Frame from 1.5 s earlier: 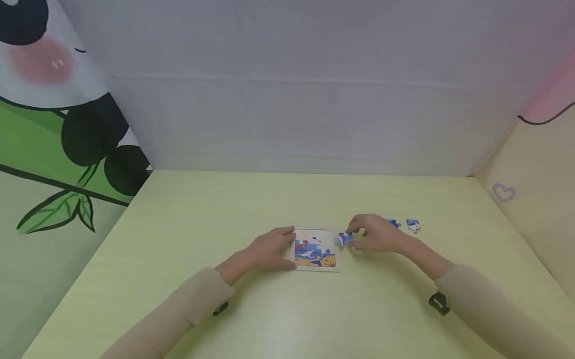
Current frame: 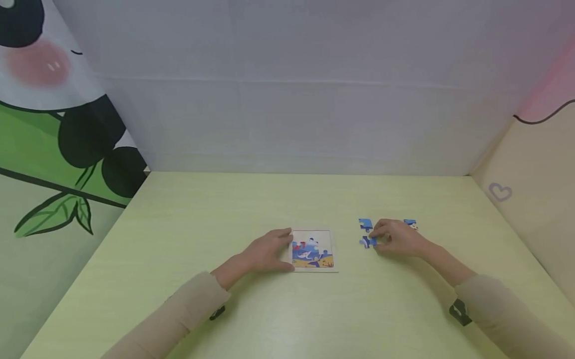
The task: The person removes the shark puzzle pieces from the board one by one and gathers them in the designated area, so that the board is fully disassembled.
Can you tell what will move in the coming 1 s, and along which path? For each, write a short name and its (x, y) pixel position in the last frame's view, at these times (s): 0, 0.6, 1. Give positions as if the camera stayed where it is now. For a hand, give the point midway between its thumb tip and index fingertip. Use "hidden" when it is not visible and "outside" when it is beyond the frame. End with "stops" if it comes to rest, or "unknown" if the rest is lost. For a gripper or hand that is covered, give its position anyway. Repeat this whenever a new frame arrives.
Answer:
right hand: (364, 243) (365, 243) (353, 237)

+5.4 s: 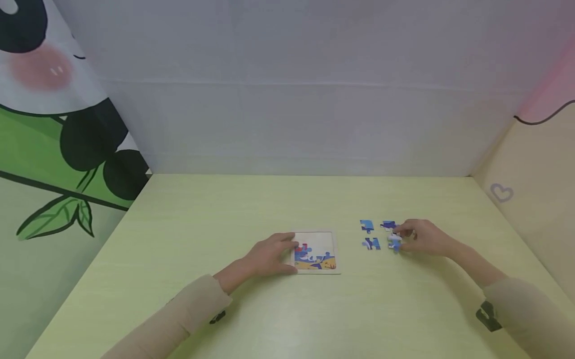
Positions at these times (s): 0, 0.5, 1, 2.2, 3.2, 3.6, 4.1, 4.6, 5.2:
right hand: (387, 240) (386, 242) (387, 242) (361, 233) (297, 248) (297, 250) (296, 250) (295, 251) (304, 246)

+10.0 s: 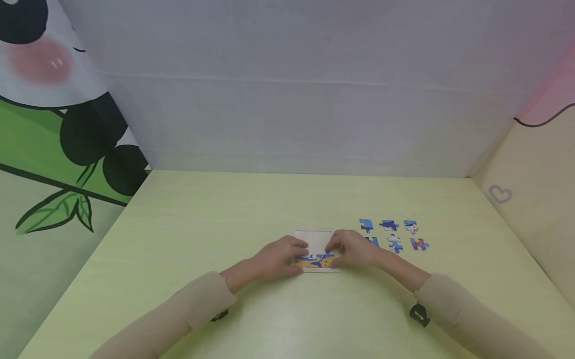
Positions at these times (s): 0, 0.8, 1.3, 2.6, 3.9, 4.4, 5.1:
orange and blue corner puzzle piece: (328, 261) (328, 261) (329, 262) (328, 267) (363, 260) (376, 264) (377, 265)
left hand: (297, 261) (297, 245) stops
right hand: (319, 258) (319, 258) (319, 261) (317, 265) (354, 260) (366, 262) (368, 263)

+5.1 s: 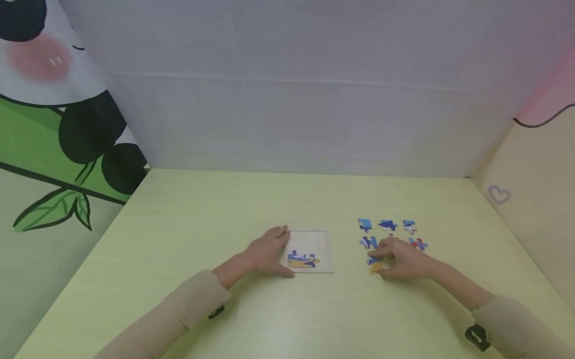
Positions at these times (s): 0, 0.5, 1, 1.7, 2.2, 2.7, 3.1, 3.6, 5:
right hand: (366, 262) (367, 263) (365, 262) (311, 255) (300, 259) stops

